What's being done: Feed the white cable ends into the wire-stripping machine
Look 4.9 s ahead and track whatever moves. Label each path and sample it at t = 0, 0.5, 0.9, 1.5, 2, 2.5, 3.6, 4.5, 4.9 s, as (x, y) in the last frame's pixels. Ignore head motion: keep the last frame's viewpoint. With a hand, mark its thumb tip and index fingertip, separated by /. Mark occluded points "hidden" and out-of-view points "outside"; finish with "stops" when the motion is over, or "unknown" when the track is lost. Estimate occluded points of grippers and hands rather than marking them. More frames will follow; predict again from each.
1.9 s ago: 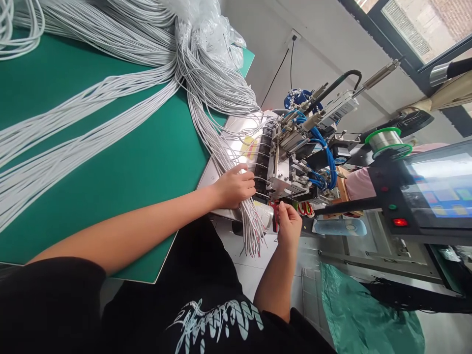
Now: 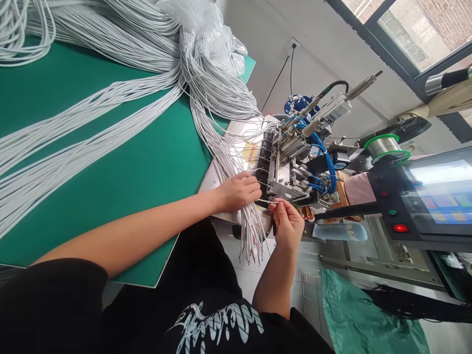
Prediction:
single white cable: hidden hidden hidden hidden hidden (261, 248) (270, 202) (266, 200) (264, 200)
left hand: (259, 195)/(252, 196) (254, 192)/(257, 196) (251, 193)/(254, 197) (248, 193)/(252, 197) (243, 193)/(249, 195) (242, 194)/(248, 193) (254, 194)/(261, 198) (248, 194)/(256, 197) (248, 194)/(254, 197)
right hand: (280, 203)/(275, 199) (274, 203)/(272, 205) (273, 201)/(273, 209) (273, 200)/(273, 209) (283, 214)/(277, 220) (264, 248)/(265, 257) (277, 203)/(273, 206) (273, 199)/(273, 208) (278, 206)/(273, 211)

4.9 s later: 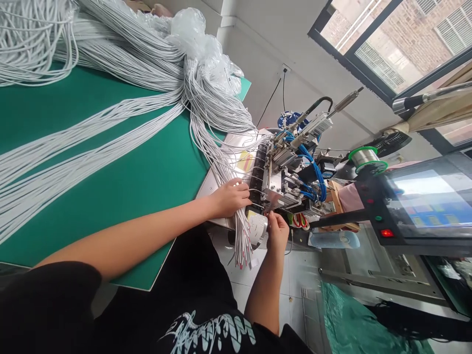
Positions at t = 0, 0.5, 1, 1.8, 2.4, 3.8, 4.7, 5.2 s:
single white cable: hidden (249, 228) (260, 209) (260, 206) (261, 206) hidden hidden hidden
single white cable: hidden hidden hidden hidden hidden (262, 224) (266, 214) (262, 207)
right hand: (271, 212)/(267, 218) (255, 226)/(254, 228) (266, 212)/(264, 214) (269, 204)/(267, 208) (267, 207)/(267, 214) (265, 229)/(264, 222) (282, 216)/(274, 213) (269, 209)/(267, 211)

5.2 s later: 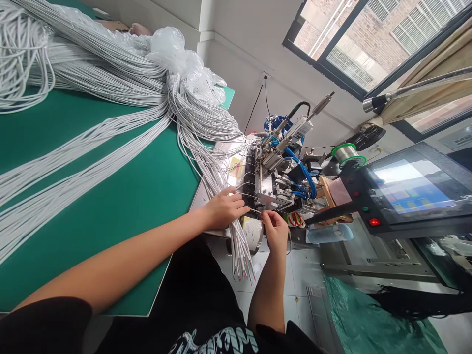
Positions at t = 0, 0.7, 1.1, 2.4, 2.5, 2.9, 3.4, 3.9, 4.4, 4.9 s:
single white cable: hidden hidden hidden (266, 221) (266, 221) (265, 218) (261, 215) (260, 212) stops
left hand: (241, 208)/(247, 209) (234, 210)/(244, 209) (234, 210)/(244, 210) (246, 215)/(251, 214) (246, 218)/(251, 214) (248, 217)/(242, 216) (245, 208)/(238, 211) (240, 205)/(243, 209) (238, 206)/(250, 208) (244, 211)/(251, 212)
right hand: (264, 212)/(262, 215) (261, 211)/(262, 217) (262, 212)/(261, 218) (274, 226)/(272, 221) (279, 225)/(274, 219) (279, 220)/(275, 217) (276, 217)/(270, 212) (272, 213)/(266, 210) stops

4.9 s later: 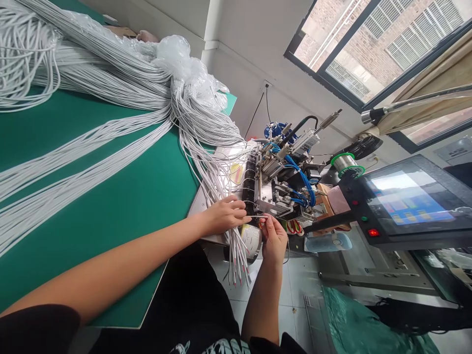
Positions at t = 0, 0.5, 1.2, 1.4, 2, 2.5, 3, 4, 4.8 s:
left hand: (243, 217)/(250, 219) (240, 216)/(251, 216) (237, 218)/(245, 216) (237, 218)/(245, 216) (236, 218)/(244, 216) (235, 217)/(243, 216) (233, 215)/(240, 213) (245, 223)/(255, 220) (238, 216)/(250, 219)
right hand: (269, 218)/(264, 214) (264, 219)/(261, 218) (260, 217)/(261, 225) (260, 217)/(262, 226) (260, 218)/(262, 226) (260, 218)/(261, 226) (263, 220)/(261, 225) (275, 228)/(274, 224) (264, 223)/(263, 222)

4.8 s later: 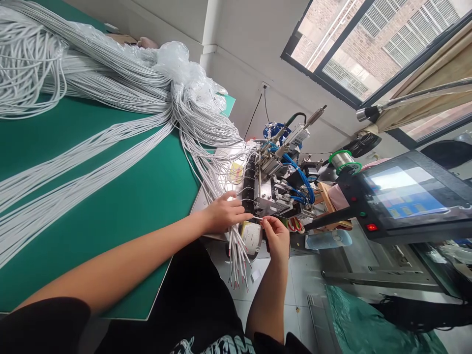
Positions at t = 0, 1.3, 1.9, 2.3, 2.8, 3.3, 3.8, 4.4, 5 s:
single white cable: (258, 218) (253, 215) (251, 209) hidden hidden hidden hidden hidden hidden
single white cable: hidden hidden hidden hidden (248, 245) (252, 232) (253, 224) (257, 221) (258, 219)
right hand: (264, 220)/(263, 219) (260, 216)/(259, 222) (267, 220)/(264, 226) (272, 224)/(268, 231) (252, 246)/(250, 248) (256, 236)/(255, 240) (259, 231)/(257, 232) (269, 221)/(267, 223) (269, 218)/(265, 220)

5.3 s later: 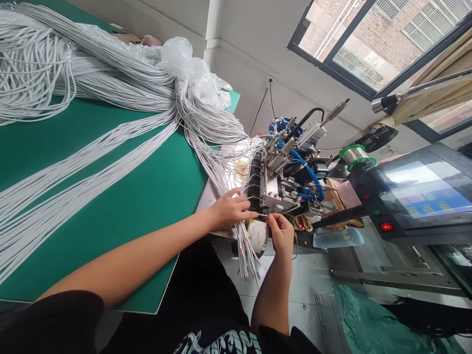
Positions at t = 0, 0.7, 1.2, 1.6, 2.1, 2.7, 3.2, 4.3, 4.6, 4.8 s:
left hand: (243, 210)/(256, 214) (240, 210)/(252, 211) (240, 211)/(252, 211) (240, 211)/(252, 211) (239, 210)/(251, 211) (239, 211)/(250, 211) (237, 211)/(246, 210) (245, 207)/(252, 206) stops
right hand: (270, 215)/(268, 220) (267, 214)/(267, 220) (267, 213)/(267, 221) (267, 213)/(267, 221) (267, 213)/(268, 221) (267, 214)/(269, 221) (272, 216)/(269, 223) (265, 235)/(262, 238) (255, 241)/(251, 243) (253, 239)/(252, 242)

